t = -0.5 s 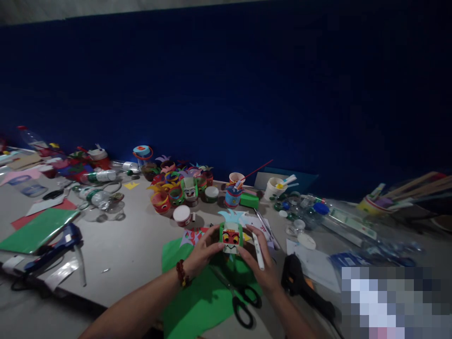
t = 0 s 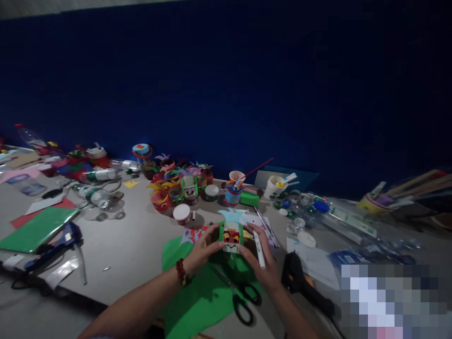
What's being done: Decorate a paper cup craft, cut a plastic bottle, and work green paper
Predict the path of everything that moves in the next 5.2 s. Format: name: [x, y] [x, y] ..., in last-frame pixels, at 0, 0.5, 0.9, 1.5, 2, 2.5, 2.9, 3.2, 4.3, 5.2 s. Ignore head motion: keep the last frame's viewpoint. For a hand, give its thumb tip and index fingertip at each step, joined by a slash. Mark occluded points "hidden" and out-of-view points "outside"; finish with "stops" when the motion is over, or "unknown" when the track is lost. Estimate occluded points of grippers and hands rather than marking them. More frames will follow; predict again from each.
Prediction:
green cup craft with red smiling face and light blue leaves: [232, 236] [232, 237] [235, 239] [231, 237] [229, 241] [233, 239] [236, 244] [237, 246] [233, 246] [242, 250]
white marker pen: hidden hidden [264, 256] [249, 260] [259, 258] [260, 257] [254, 264] [253, 266] [250, 265] hidden
left hand: [223, 244]/[223, 226] [224, 248]/[223, 225] [222, 252]/[223, 221] [226, 245]/[218, 225] [219, 239]/[218, 224] [221, 248]/[223, 223] [223, 254]/[220, 220] [223, 253]/[221, 219] [222, 250]/[219, 215] [212, 252]/[225, 223]

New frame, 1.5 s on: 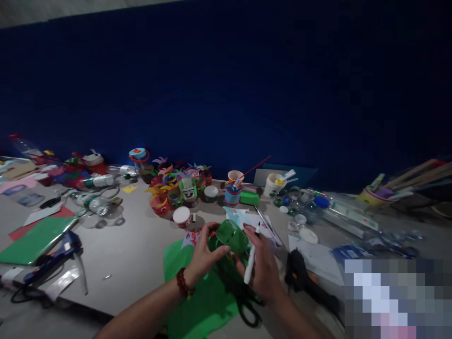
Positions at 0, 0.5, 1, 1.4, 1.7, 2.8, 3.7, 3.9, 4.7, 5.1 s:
green cup craft with red smiling face and light blue leaves: [232, 238] [230, 242] [234, 240] [237, 245] [238, 247] [234, 247] [244, 251] [242, 251] [235, 252] [226, 257]
white marker pen: [251, 261] [261, 258] [262, 257] [256, 265] [255, 267] [253, 266] hidden hidden [258, 268] [263, 282]
left hand: [228, 246]/[219, 226] [220, 240]/[218, 225] [223, 250]/[223, 224] [224, 256]/[221, 221] [224, 255]/[221, 221] [223, 252]/[219, 216] [213, 255]/[225, 224] [219, 265]/[227, 228] [222, 256]/[221, 221] [215, 254]/[227, 230]
right hand: [238, 252]/[245, 229] [241, 254]/[252, 227] [241, 254]/[251, 227] [240, 259]/[248, 234] [240, 259]/[247, 236] [233, 262]/[246, 233] [258, 247]/[251, 226] unknown

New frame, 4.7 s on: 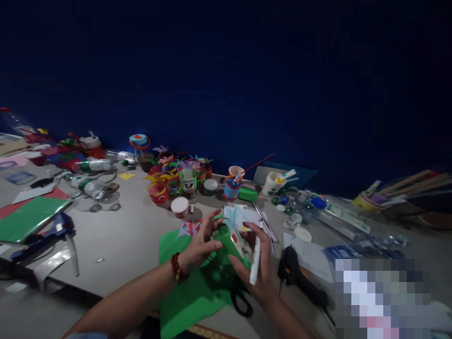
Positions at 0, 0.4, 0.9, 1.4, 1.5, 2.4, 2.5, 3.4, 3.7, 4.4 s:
green cup craft with red smiling face and light blue leaves: [234, 243] [225, 247] [226, 250] [231, 249] [232, 246] [231, 252] [232, 253] [224, 250] stops
white marker pen: [256, 259] [261, 272] [262, 277] [269, 265] [259, 259] [290, 269] [298, 266] [275, 244] [273, 244] [271, 248]
left hand: [221, 245]/[221, 212] [215, 243]/[226, 221] [216, 244]/[230, 223] [219, 245]/[230, 220] [220, 244]/[227, 217] [221, 245]/[231, 235] [222, 246]/[234, 235] [210, 245]/[224, 226] [210, 238]/[224, 226] [211, 238]/[225, 226]
right hand: [233, 253]/[249, 226] [234, 272]/[252, 234] [241, 262]/[245, 242] [242, 259]/[254, 234] [233, 261]/[249, 231] [269, 246]/[261, 232] [289, 246]/[268, 229] [250, 235]/[248, 234] [249, 236]/[246, 233] [246, 239]/[244, 229]

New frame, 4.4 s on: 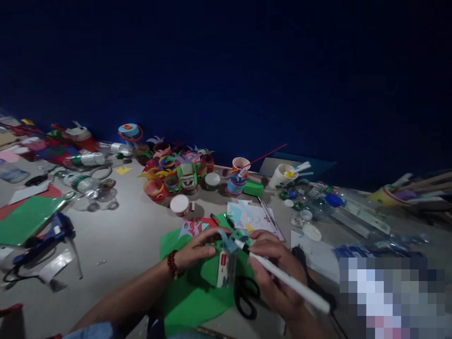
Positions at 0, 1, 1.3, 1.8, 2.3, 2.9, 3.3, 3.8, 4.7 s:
green cup craft with red smiling face and light blue leaves: [223, 266] [227, 267] [226, 268] [225, 266] [225, 267] [224, 266] [224, 266] [224, 265] [222, 255]
white marker pen: [285, 278] [279, 277] [271, 272] [270, 270] [268, 270] [266, 268] [265, 268] [266, 269] hidden
left hand: [213, 251]/[228, 234] [215, 253]/[227, 227] [217, 257]/[229, 227] [217, 255]/[229, 226] [217, 255]/[228, 223] [217, 255]/[227, 222] [217, 256]/[227, 222] [217, 256]/[227, 222] [209, 242]/[223, 213]
right hand: [253, 258]/[251, 251] [246, 259]/[244, 253] [241, 257]/[238, 251] [241, 255]/[238, 249] stops

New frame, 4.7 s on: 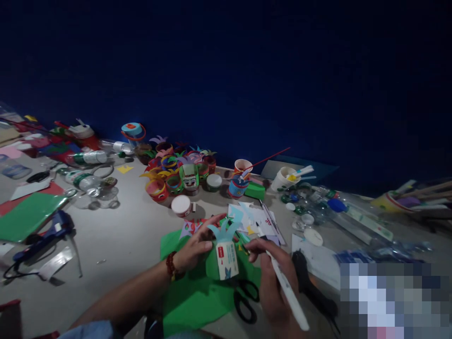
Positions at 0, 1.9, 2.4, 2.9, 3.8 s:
green cup craft with red smiling face and light blue leaves: [224, 258] [239, 242] [240, 244] [241, 242] [234, 244]
left hand: [211, 244]/[225, 214] [219, 244]/[232, 239] [220, 243]/[233, 243] [224, 252]/[230, 229] [219, 252]/[227, 226]

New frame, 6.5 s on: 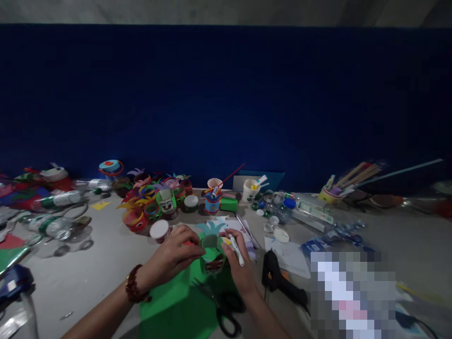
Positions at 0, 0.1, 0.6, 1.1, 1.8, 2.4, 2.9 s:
green cup craft with red smiling face and light blue leaves: [213, 254] [213, 253] [214, 253] [212, 253] [179, 225] [156, 226] [156, 225]
left hand: [196, 253]/[204, 254] [194, 253]/[205, 254] [203, 255]/[207, 256] [202, 255]/[206, 258] [166, 234]/[175, 233] [139, 231]/[147, 231] [141, 230]/[149, 229]

